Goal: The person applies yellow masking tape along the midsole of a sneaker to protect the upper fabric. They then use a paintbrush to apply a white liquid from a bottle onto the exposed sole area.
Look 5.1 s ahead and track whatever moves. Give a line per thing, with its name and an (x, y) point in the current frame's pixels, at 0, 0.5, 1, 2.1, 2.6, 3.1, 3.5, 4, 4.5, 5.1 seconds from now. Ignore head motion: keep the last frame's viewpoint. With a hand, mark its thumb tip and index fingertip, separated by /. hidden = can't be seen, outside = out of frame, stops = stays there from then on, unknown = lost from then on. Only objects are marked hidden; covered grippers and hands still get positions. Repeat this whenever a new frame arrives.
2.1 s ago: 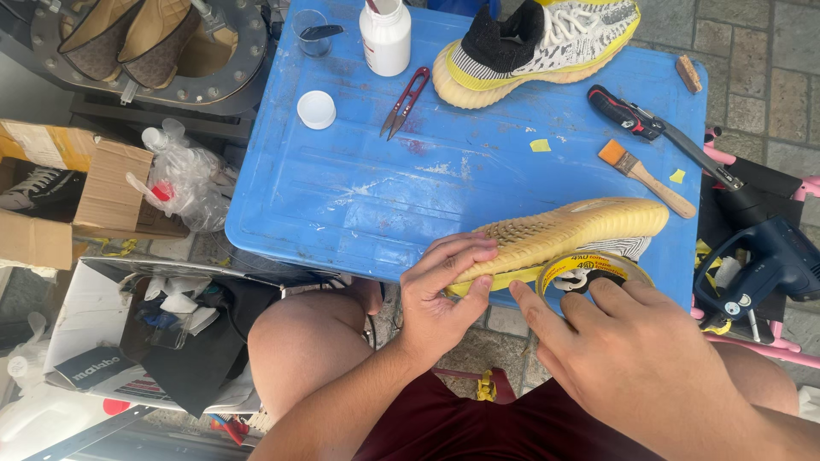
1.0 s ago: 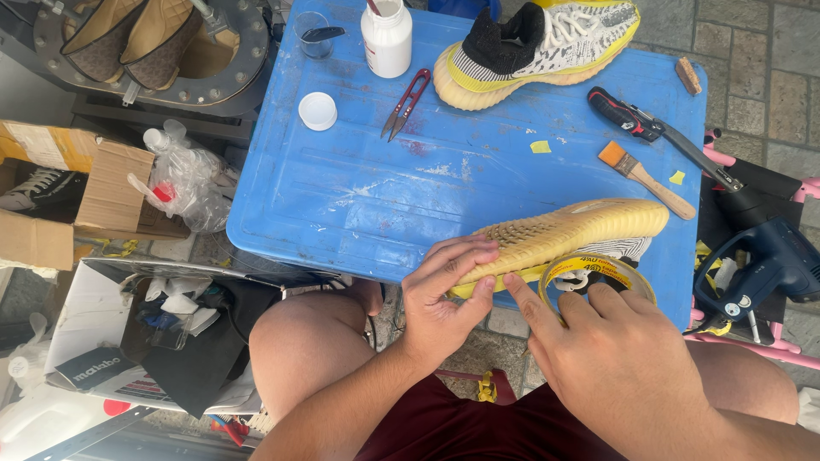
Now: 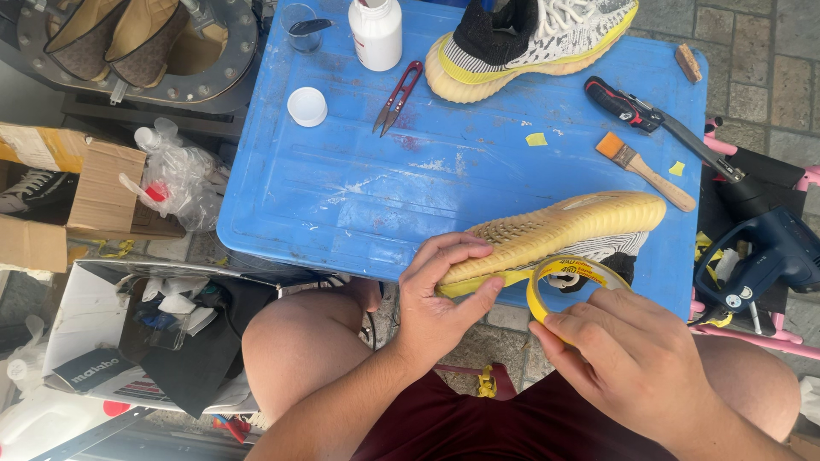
white patterned sneaker with yellowed sole: (552, 237) (540, 233) (535, 228) (544, 229) (547, 227) stops
yellow masking tape roll: (579, 295) (556, 285) (551, 285) (555, 292) (558, 289) (558, 289) (556, 291) (567, 289) (573, 285) (573, 284)
left hand: (500, 282)/(487, 249) (480, 268)/(470, 232) (475, 271)/(467, 227) (488, 271)/(487, 236) (485, 267)/(485, 236) (489, 264)/(486, 234) (499, 265)/(486, 238) (499, 264)/(487, 245) (496, 266)/(485, 244) (513, 265)/(510, 229)
right hand: (534, 333)/(558, 322) (541, 300)/(561, 274) (562, 302)/(578, 288) (556, 268)/(591, 290) (558, 265)/(595, 288) (560, 265)/(596, 287) (559, 267)/(594, 289) (576, 267)/(609, 294) (586, 278)/(611, 295) (582, 284)/(611, 293)

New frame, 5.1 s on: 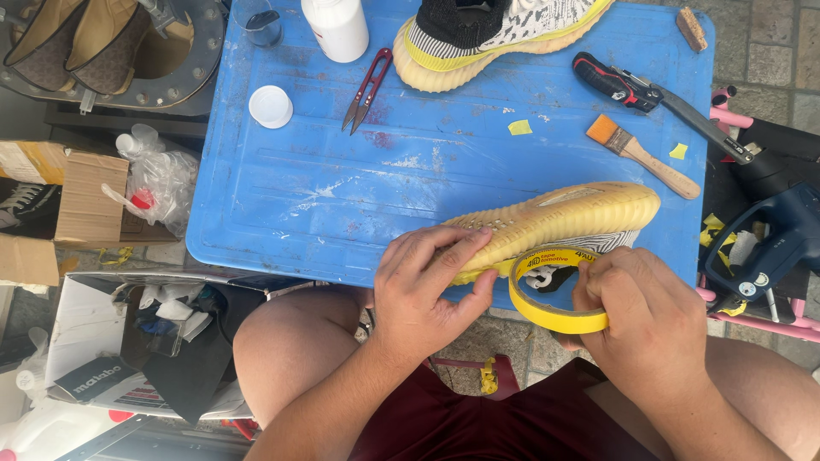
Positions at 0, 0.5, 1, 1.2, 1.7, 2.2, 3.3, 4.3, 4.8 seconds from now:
yellow masking tape roll: (561, 288) (558, 288) (556, 290) (556, 290) (558, 289) (558, 289) (557, 287) (569, 309) (582, 293)
left hand: (494, 271)/(488, 233) (491, 268)/(485, 235) (490, 271)/(485, 237) (485, 272)/(485, 236) (469, 284)/(476, 236) (444, 284)/(452, 239) (423, 288)/(446, 236) (499, 272)/(507, 237) (496, 270)/(504, 234)
right hand: (572, 287)/(602, 300) (564, 307)/(594, 291) (561, 314)/(589, 300) (557, 320)/(592, 300) (558, 324)/(590, 300) (563, 307)/(589, 300) (567, 300)/(589, 294) (605, 368)/(597, 335) (588, 350)/(599, 318)

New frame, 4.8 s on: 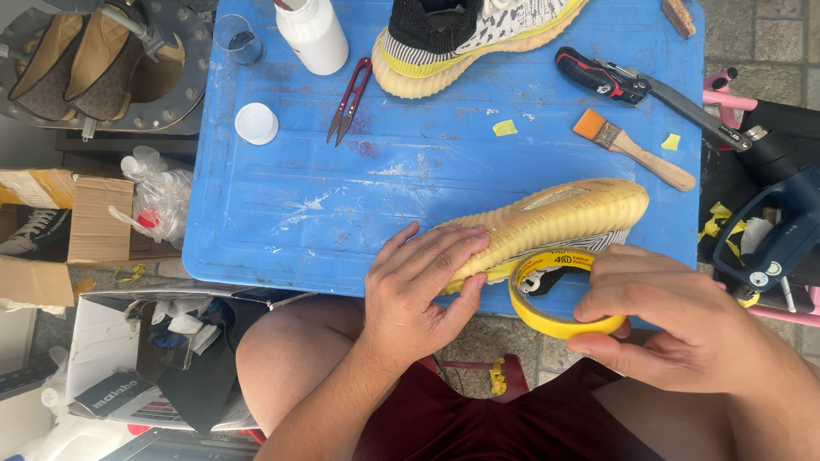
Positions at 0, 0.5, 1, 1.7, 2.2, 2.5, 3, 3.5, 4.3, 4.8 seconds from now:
yellow masking tape roll: (568, 292) (567, 284) (564, 281) (557, 296) (567, 294) (575, 291) (571, 289) (574, 290) (584, 298) (595, 287)
left hand: (481, 272)/(484, 236) (477, 272)/(480, 236) (475, 279)/(480, 232) (488, 268)/(490, 231) (490, 266)/(491, 232) (488, 267)/(490, 231) (490, 269)/(489, 232) (501, 264)/(491, 236) (505, 262)/(506, 230) (505, 264)/(504, 230)
right hand: (578, 350)/(584, 317) (569, 333)/(578, 295) (570, 326)/(578, 295) (547, 353)/(560, 329) (543, 346)/(563, 327) (542, 334)/(565, 326) (534, 333)/(556, 323) (542, 333)/(567, 316) (610, 355)/(591, 302) (585, 348)/(599, 311)

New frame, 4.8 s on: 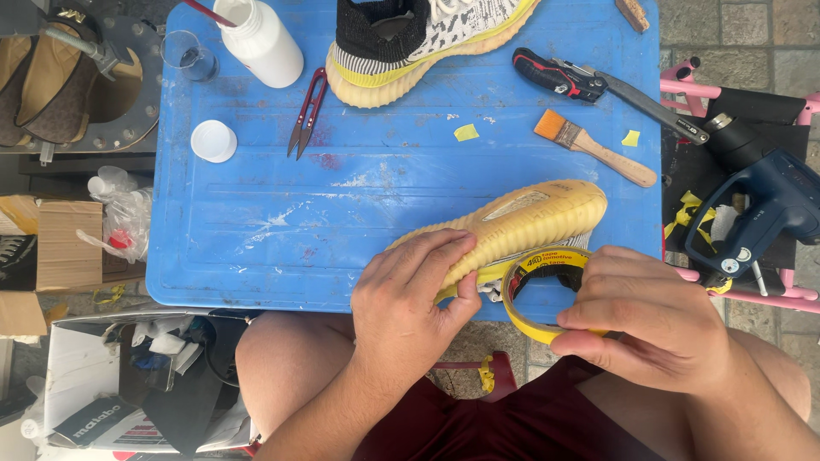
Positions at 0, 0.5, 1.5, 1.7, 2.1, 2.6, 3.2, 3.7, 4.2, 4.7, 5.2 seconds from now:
yellow masking tape roll: (559, 295) (550, 293) (547, 306) (546, 306) (547, 302) (548, 301) (580, 292) (579, 295) (570, 297) (567, 296) (564, 293)
left hand: (471, 273)/(467, 239) (469, 274)/(467, 240) (478, 281)/(466, 255) (478, 280)/(466, 256) (473, 284)/(463, 247) (488, 274)/(466, 251) (486, 272)/(462, 255) (486, 275)/(462, 256) (492, 270)/(461, 255) (493, 272)/(462, 257) (508, 263)/(481, 223)
right hand: (551, 358)/(563, 319) (536, 344)/(550, 313) (545, 353)/(557, 327) (543, 353)/(555, 327) (542, 356)/(553, 326) (557, 362)/(558, 327) (558, 331)/(573, 312) (545, 337)/(562, 319) (528, 334)/(544, 321) (522, 337)/(539, 323) (515, 348)/(534, 310)

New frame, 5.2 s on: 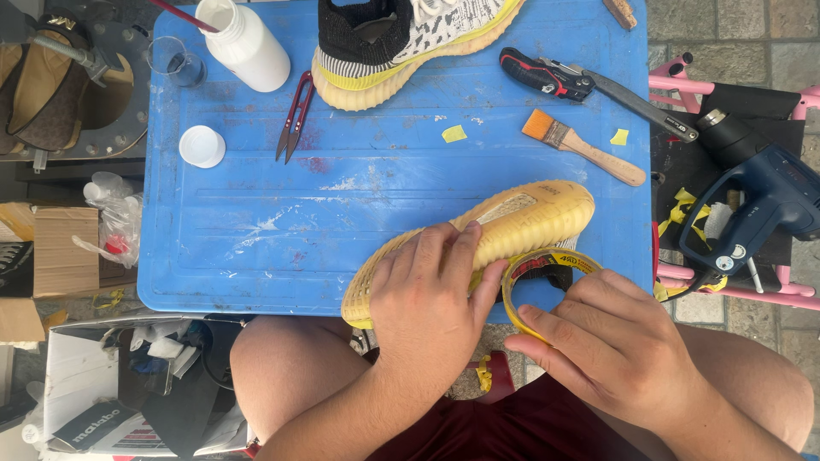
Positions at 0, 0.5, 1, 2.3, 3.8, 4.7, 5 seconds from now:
yellow masking tape roll: (556, 295) (570, 290) (605, 272) (594, 269) (594, 270) (592, 272) (614, 259)
left hand: (500, 264)/(472, 225) (501, 260)/(468, 224) (502, 258)/(468, 223) (498, 252)/(494, 207) (488, 288)/(483, 257) (519, 246)/(510, 193) (519, 243)/(509, 193)
right hand: (508, 351)/(526, 312) (569, 337)/(555, 311) (583, 311)/(571, 277) (561, 302)/(555, 273) (556, 301)/(552, 272) (553, 302)/(553, 268) (573, 281)/(575, 252)

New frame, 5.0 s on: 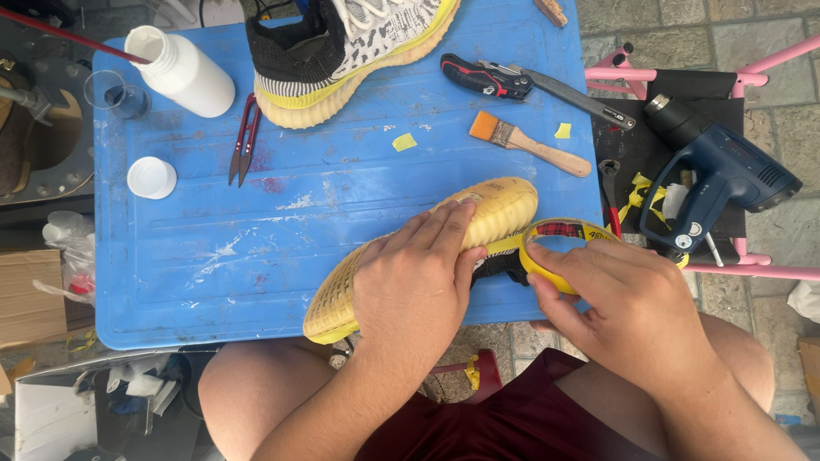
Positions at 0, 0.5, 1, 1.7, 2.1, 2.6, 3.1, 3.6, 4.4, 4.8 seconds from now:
white patterned sneaker with yellowed sole: (425, 260) (427, 259) (426, 260) (427, 261) (431, 260) (431, 261) (424, 259) (428, 265) (427, 345) (424, 350)
yellow masking tape roll: (571, 257) (581, 241) (580, 244) (580, 251) (581, 251) (578, 250) (581, 244) (586, 244) (535, 283) (505, 284)
left hand: (480, 248)/(465, 199) (482, 250)/(465, 199) (484, 251)/(464, 200) (459, 263)/(455, 203) (462, 285)/(464, 236) (428, 293)/(456, 275) (501, 244)/(510, 168) (510, 256)/(527, 169) (466, 317)/(465, 229) (447, 328)/(426, 230)
right hand: (534, 283)/(532, 253) (541, 278)/(524, 252) (536, 279)/(509, 244) (533, 295)/(496, 255) (528, 296)/(497, 253) (528, 293)/(491, 253) (528, 278)/(560, 261) (563, 293)/(561, 267) (527, 350)/(561, 229) (476, 349)/(506, 226)

